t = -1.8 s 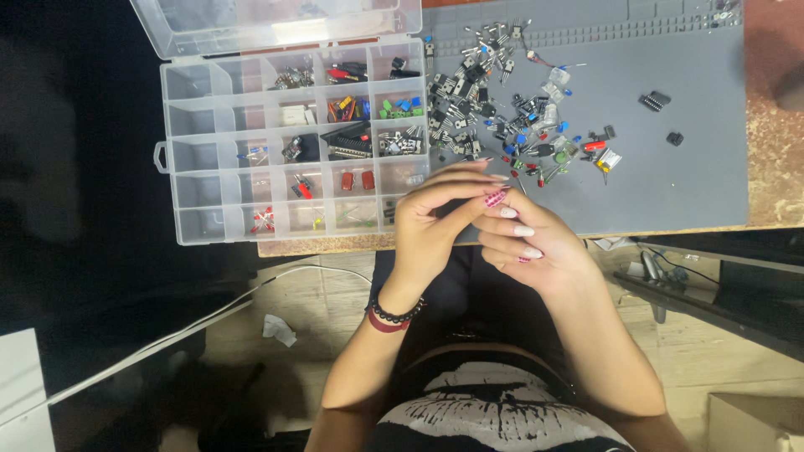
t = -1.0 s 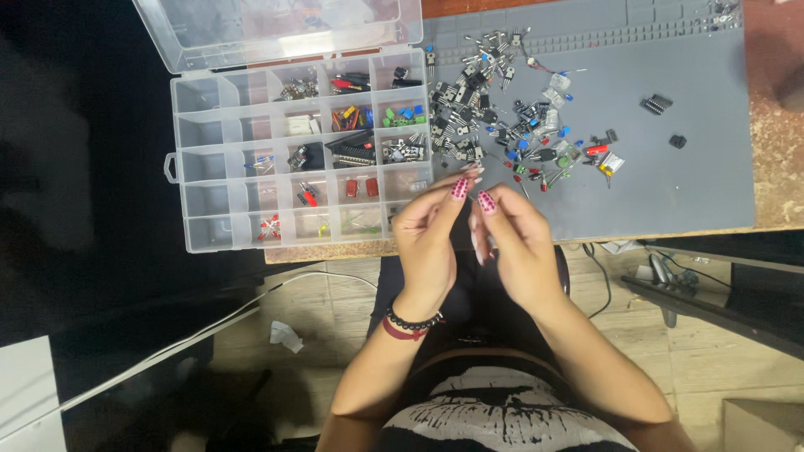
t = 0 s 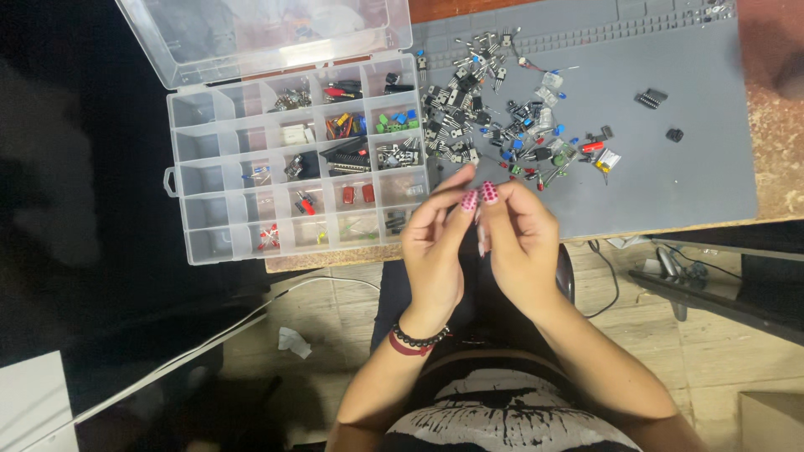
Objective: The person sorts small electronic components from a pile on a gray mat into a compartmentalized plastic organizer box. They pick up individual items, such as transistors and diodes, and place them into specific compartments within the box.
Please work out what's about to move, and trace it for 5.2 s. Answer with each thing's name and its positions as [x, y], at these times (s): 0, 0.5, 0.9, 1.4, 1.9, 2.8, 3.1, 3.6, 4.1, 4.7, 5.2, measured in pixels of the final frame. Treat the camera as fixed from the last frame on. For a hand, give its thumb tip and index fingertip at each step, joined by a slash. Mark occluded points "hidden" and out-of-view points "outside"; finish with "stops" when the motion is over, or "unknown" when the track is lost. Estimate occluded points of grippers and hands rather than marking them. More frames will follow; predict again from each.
small blue LED with wire legs: [479, 192] [471, 198] [474, 206] [469, 184] [475, 188] [479, 189] [483, 189] [467, 183] [467, 177] [476, 175] [476, 178]
left hand: [473, 202]/[475, 194] [460, 190]/[470, 182] [463, 196]/[467, 233] [460, 194]/[466, 173] [463, 190]/[464, 185] [466, 185]/[464, 188] [472, 184]/[474, 171] [459, 187]/[459, 200] [456, 178]/[448, 194] [457, 174]/[468, 203] [458, 169]/[472, 200]
right hand: [491, 191]/[475, 213] [488, 193]/[478, 226] [486, 199]/[484, 233] [482, 184]/[484, 212] [489, 183]/[471, 213] [497, 191]/[486, 185] [499, 186]/[484, 191] [481, 181]/[470, 204] [476, 173]/[467, 200] [493, 168]/[484, 198] [494, 173]/[486, 194]

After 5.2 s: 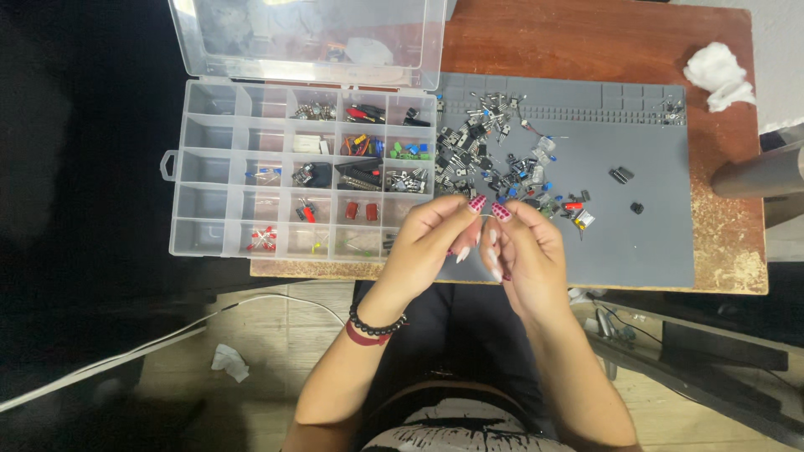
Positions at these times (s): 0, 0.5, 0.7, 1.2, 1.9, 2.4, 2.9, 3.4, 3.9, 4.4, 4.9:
small blue LED with wire legs: [487, 215] [485, 214] [485, 213] [471, 212] [452, 203] [468, 215] [467, 216] [464, 225] [460, 232] [461, 243] [457, 232]
left hand: [475, 203]/[482, 233] [485, 217]/[478, 243] [482, 219]/[475, 245] [468, 211]/[469, 243] [444, 203]/[453, 202] [467, 210]/[470, 203] [461, 212]/[461, 209] [465, 218]/[455, 247] [461, 230]/[455, 246] [461, 233]/[447, 261] [449, 219]/[446, 249]
right hand: [501, 213]/[492, 230] [499, 210]/[491, 225] [496, 207]/[487, 230] [476, 211]/[466, 227] [491, 207]/[484, 210] [467, 220]/[468, 213] [476, 222]/[475, 219] [473, 231]/[466, 227] [473, 236]/[467, 235] [470, 247]/[463, 246] [472, 241]/[461, 239]

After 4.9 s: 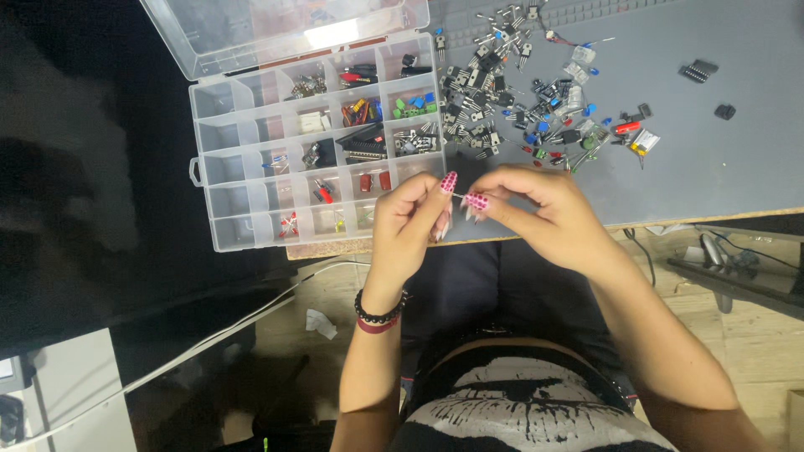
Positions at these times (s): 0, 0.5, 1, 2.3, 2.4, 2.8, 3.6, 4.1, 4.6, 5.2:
small blue LED with wire legs: [457, 195] [460, 200] [472, 203] [471, 206] [470, 206] [461, 196] [474, 198] [466, 198] [467, 199] [486, 195]
left hand: [446, 182]/[448, 216] [455, 189]/[456, 218] [473, 211]/[472, 187] [473, 215]/[471, 214] [476, 213]/[476, 211] [470, 205]/[469, 193] [478, 213]/[476, 195] [469, 211]/[468, 193] [471, 211]/[475, 202] [486, 211]/[492, 203]
right hand: [476, 202]/[464, 201] [475, 205]/[470, 220] [480, 199]/[472, 210] [480, 207]/[498, 226] [479, 205]/[500, 225] [508, 179]/[515, 164] [472, 208]/[472, 187] [465, 206]/[465, 188] [466, 206]/[467, 190] [492, 197]/[491, 189]

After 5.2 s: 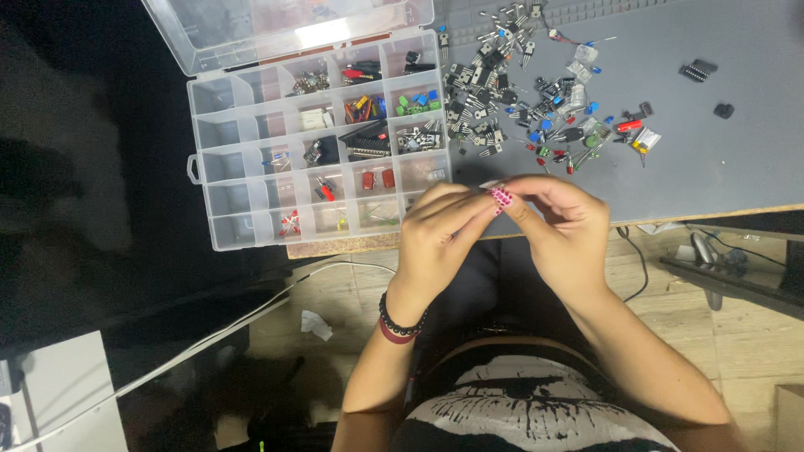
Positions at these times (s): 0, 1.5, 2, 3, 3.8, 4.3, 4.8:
small blue LED with wire legs: [495, 192] [458, 219] [241, 162] [275, 154] [276, 162] hidden hidden
left hand: [496, 208]/[502, 200] [447, 234]/[449, 225] [243, 174]/[238, 163] [263, 162]/[268, 156] [266, 164]/[259, 160] [449, 182]/[442, 190] [504, 193]/[489, 212]
right hand: [501, 195]/[499, 187] [471, 227]/[473, 205] [541, 219]/[539, 208] [547, 218]/[548, 212] [545, 216]/[547, 207] [518, 120]/[521, 109] [514, 123]/[518, 112]

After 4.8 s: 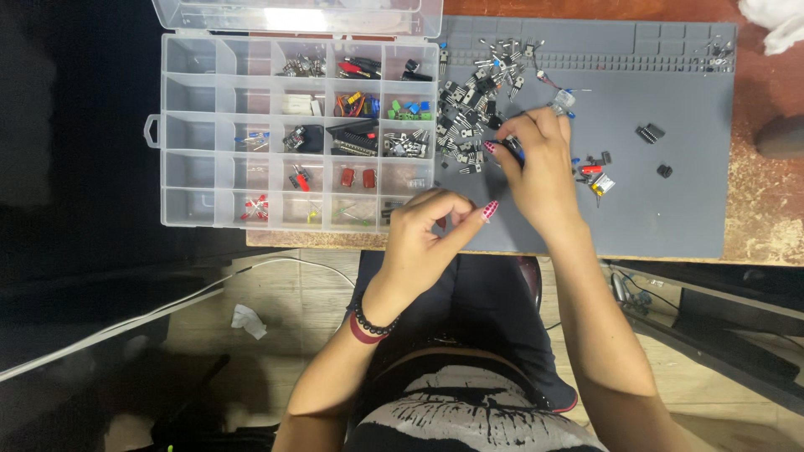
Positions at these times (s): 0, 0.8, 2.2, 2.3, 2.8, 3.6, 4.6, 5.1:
small blue LED with wire legs: [492, 143] [501, 160] [494, 193] [494, 194] [502, 200] [480, 202] [489, 222] [490, 233]
left hand: [487, 210]/[471, 226] [489, 181]/[502, 171] [487, 197]/[481, 219] [480, 199]/[479, 222] [468, 206]/[491, 195] [477, 213]/[477, 220] [477, 220]/[478, 206] [468, 226]/[480, 229]
right hand: [497, 148]/[503, 138] [511, 163]/[504, 164] [503, 190]/[491, 225] [504, 190]/[490, 229] [504, 191]/[493, 206] [482, 203]/[476, 228] [505, 222]/[487, 233] [512, 227]/[487, 253]

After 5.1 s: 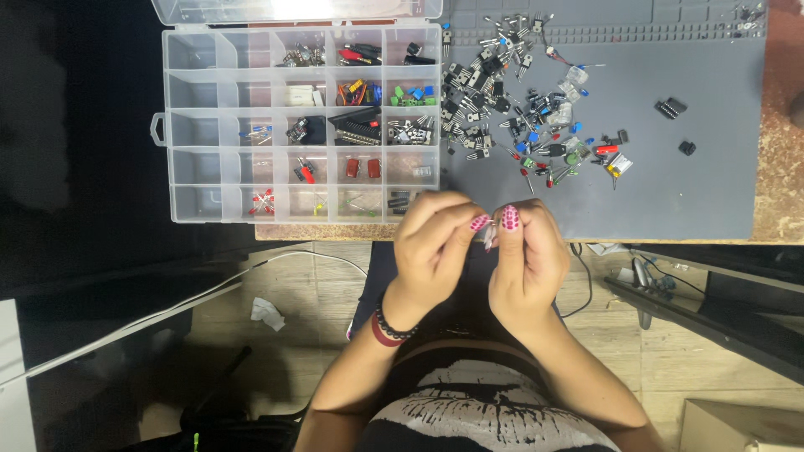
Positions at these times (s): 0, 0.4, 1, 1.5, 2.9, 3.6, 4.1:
small blue LED with wire legs: [495, 220] [487, 210] [473, 211] [488, 199] [502, 185] [504, 188] [513, 182]
left hand: [471, 214]/[484, 217] [449, 208]/[466, 190] [454, 205]/[471, 209] [464, 192]/[478, 195] [493, 209]/[495, 183] [499, 206]/[491, 188] [498, 187]/[502, 175]
right hand: [518, 213]/[493, 241] [517, 206]/[491, 235] [492, 216]/[471, 234] [512, 201]/[485, 224] [509, 197]/[487, 218] [514, 196]/[496, 211] [527, 180]/[503, 199]

